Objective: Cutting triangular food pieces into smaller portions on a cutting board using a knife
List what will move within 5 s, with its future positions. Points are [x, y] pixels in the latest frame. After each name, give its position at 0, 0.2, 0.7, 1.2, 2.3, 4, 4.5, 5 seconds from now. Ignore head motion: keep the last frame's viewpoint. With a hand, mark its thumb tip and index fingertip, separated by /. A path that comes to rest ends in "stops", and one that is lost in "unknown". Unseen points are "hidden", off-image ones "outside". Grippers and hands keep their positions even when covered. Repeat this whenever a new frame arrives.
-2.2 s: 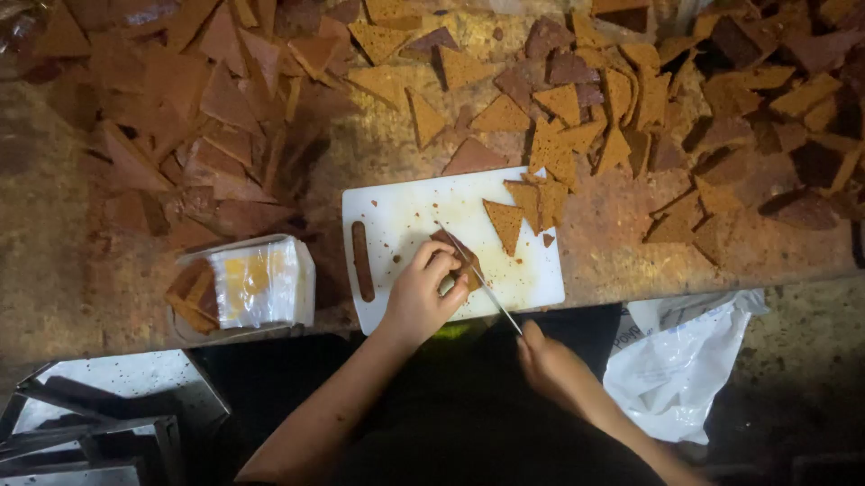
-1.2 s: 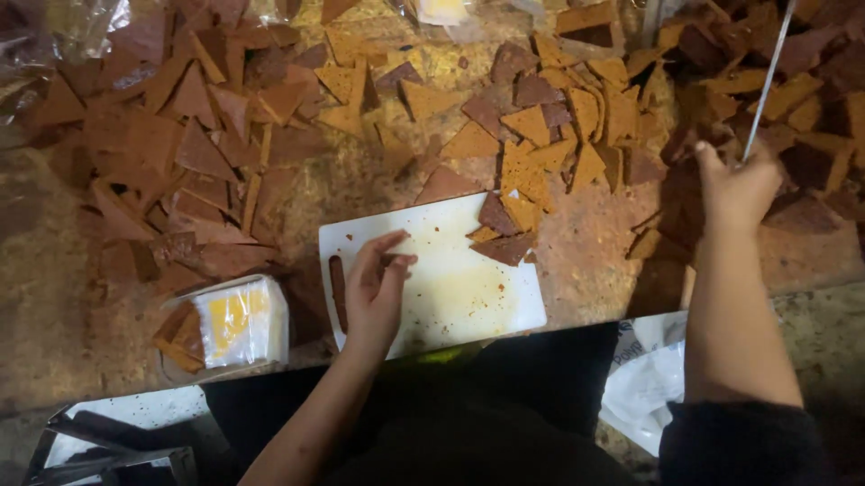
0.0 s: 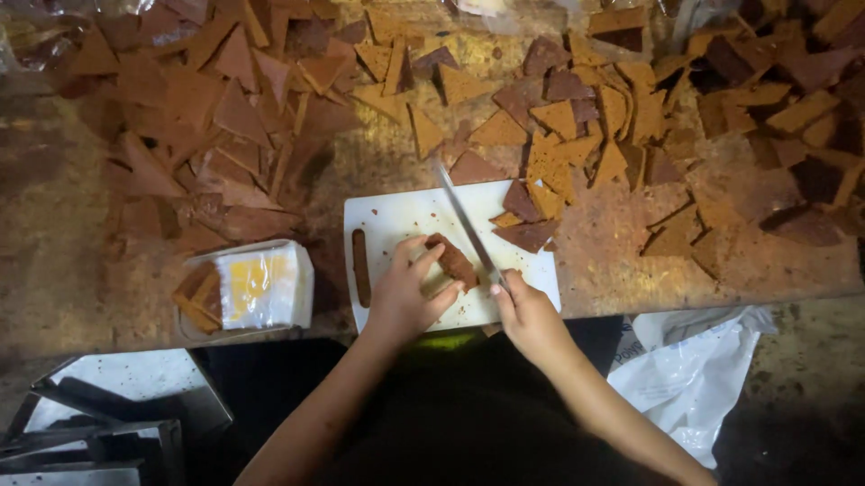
white-handled knife: [476, 243] [461, 242] [499, 301] [488, 293] [767, 79] [429, 242] [480, 316] [526, 261]
brown cake triangle: [454, 261] [456, 259] [454, 258] [455, 261] [449, 113] stops
orange-brown cake triangle: hidden hidden hidden hidden hidden [440, 269] [445, 280] [426, 209]
left hand: [459, 286]/[442, 248] [460, 272]/[441, 252] [457, 272]/[442, 253] [453, 277]/[446, 249] [454, 228]/[459, 195] [440, 280]/[426, 265] [434, 290]/[429, 263] [403, 228]/[395, 202]
right hand: [494, 290]/[495, 284] [485, 285]/[495, 290] [530, 347]/[539, 348] [512, 330]/[509, 307] [722, 142]/[739, 139] [455, 292]/[462, 292] [508, 364]/[517, 359] [539, 311]/[546, 298]

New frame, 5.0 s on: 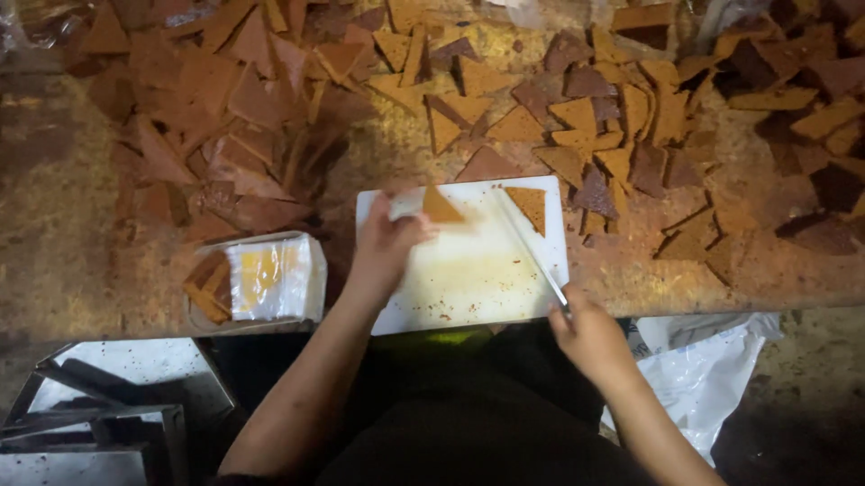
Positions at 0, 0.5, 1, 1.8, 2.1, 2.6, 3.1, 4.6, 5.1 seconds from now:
white-handled knife: [539, 262] [519, 242] [519, 242] [519, 242] [510, 243] [440, 243] [462, 285] hidden [687, 139]
orange-brown cake triangle: [439, 207] [516, 121] stops
dark-topped cake triangle: hidden hidden hidden [491, 275] [434, 277] [443, 274] [443, 278] hidden hidden
left hand: [420, 227]/[413, 201] [421, 242]/[401, 205] [439, 264]/[447, 257] [503, 301]/[461, 229] [449, 288]/[421, 248] [451, 291]/[429, 267] [451, 292]/[431, 270] [429, 194]/[395, 161] [516, 277]/[510, 203]
right hand: [552, 313]/[558, 300] [683, 142]/[700, 124] [782, 77]/[785, 57] [504, 299]/[508, 270] [531, 283]/[528, 245] [475, 305]/[455, 254] [507, 355]/[484, 305] [774, 78]/[804, 42] [638, 216]/[638, 205]

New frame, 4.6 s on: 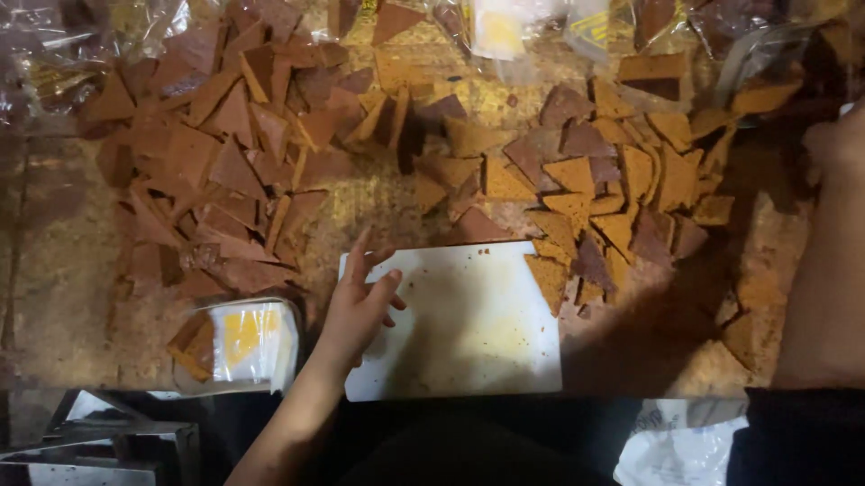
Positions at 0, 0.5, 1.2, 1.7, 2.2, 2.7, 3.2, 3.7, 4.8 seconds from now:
white-handled knife: hidden [677, 222] [459, 320] [436, 325] [465, 353] [486, 339] [492, 348] [493, 359] [512, 351]
thick brown cake triangle: hidden [594, 267] [448, 331] [448, 328] [449, 337] [418, 120] stops
left hand: [394, 271]/[366, 230] [472, 373]/[465, 295] [441, 361]/[430, 331] [441, 364]/[428, 343] [438, 366]/[416, 352] [387, 280]/[375, 235] [456, 377]/[463, 351] [460, 383]/[469, 361] [457, 385]/[464, 365]
right hand: [812, 124]/[849, 85] [620, 302]/[622, 289] [468, 381]/[476, 378] [454, 390]/[465, 385] [491, 425]/[498, 408] [502, 392]/[507, 377] [511, 383]/[510, 382] [510, 409]/[509, 381] [697, 405]/[694, 401]

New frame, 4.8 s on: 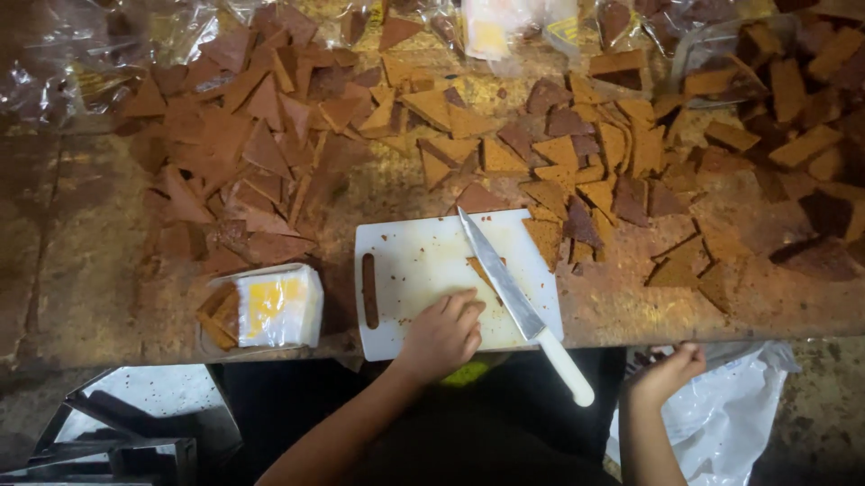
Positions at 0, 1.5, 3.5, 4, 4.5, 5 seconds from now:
glossy dark-topped cake triangle: hidden hidden hidden hidden [627, 246] [475, 298]
left hand: [479, 323]/[483, 306] [477, 327]/[482, 306] [485, 334]/[490, 305] [487, 324]/[491, 301] [482, 313]/[486, 290] [462, 329]/[463, 293]
right hand: [689, 349]/[686, 348] [696, 319]/[712, 338] unknown

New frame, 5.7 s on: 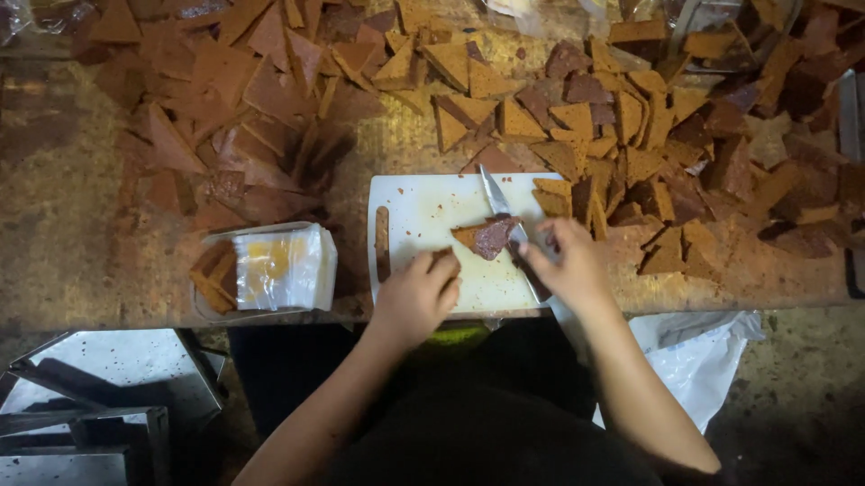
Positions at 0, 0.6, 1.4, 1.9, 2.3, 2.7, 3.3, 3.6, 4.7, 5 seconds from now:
white-handled knife: [527, 263] [551, 281] [459, 248] [483, 295] [485, 299] [492, 311] [501, 277] [452, 245] [550, 277] [609, 272]
brown cake triangle: [442, 261] [443, 277] [455, 270] [454, 275] [444, 276] hidden hidden hidden hidden hidden
glossy dark-topped cake triangle: [488, 238] [488, 238] [488, 238] [488, 238] [488, 238] [504, 227] [459, 274] [457, 271] hidden hidden
left hand: [460, 286]/[457, 260] [457, 297]/[450, 253] [460, 286]/[449, 272] [459, 285]/[446, 270] [446, 269]/[441, 262] [500, 244]/[502, 216] [466, 288]/[441, 260] [467, 289]/[447, 264] [486, 140]/[471, 88] [653, 162]/[659, 165]
right hand: [521, 253]/[534, 234] [553, 302]/[582, 283] [488, 322]/[485, 276] [518, 363]/[505, 317] [526, 372]/[514, 328] [531, 373]/[519, 329] [527, 336]/[521, 290] [488, 306]/[475, 263] [575, 349]/[575, 304] [613, 350]/[634, 317]

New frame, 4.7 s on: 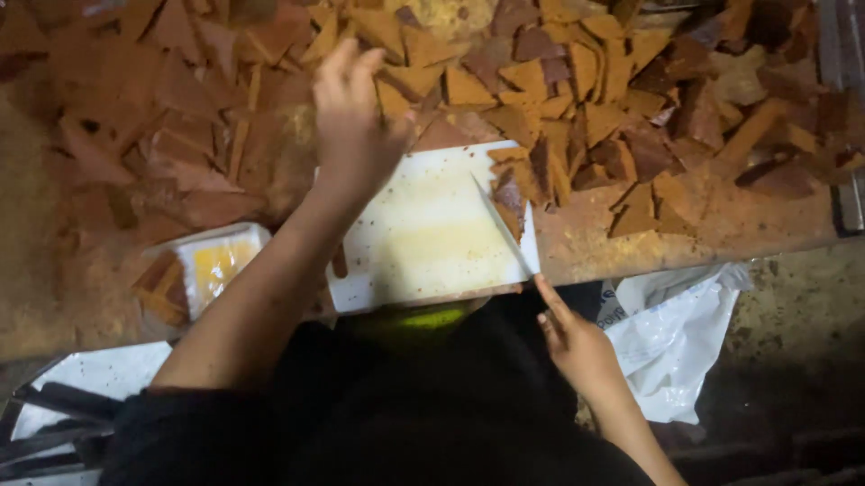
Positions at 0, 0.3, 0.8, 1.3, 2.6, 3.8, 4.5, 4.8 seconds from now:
white-handled knife: [515, 248] [581, 233] [692, 263] [502, 225] [471, 265] [653, 175] [544, 178] [508, 196]
brown cake triangle: hidden hidden hidden [434, 248] [423, 249] [338, 92] stops
reddish-brown cake triangles: hidden hidden hidden hidden hidden [584, 219] [490, 244] [454, 240]
left hand: [410, 112]/[382, 55] [594, 114]/[603, 117] [638, 166]/[665, 142] [446, 248]/[435, 216] [415, 238]/[415, 237] [533, 252]/[535, 199] [488, 260]/[483, 230] [439, 253]/[442, 208]
right hand: [539, 321]/[536, 276] [580, 318]/[600, 282] [646, 310]/[695, 294] [510, 291]/[522, 249] [500, 334]/[495, 287] [606, 239]/[613, 233] [518, 251]/[513, 247] [480, 255]/[480, 254]

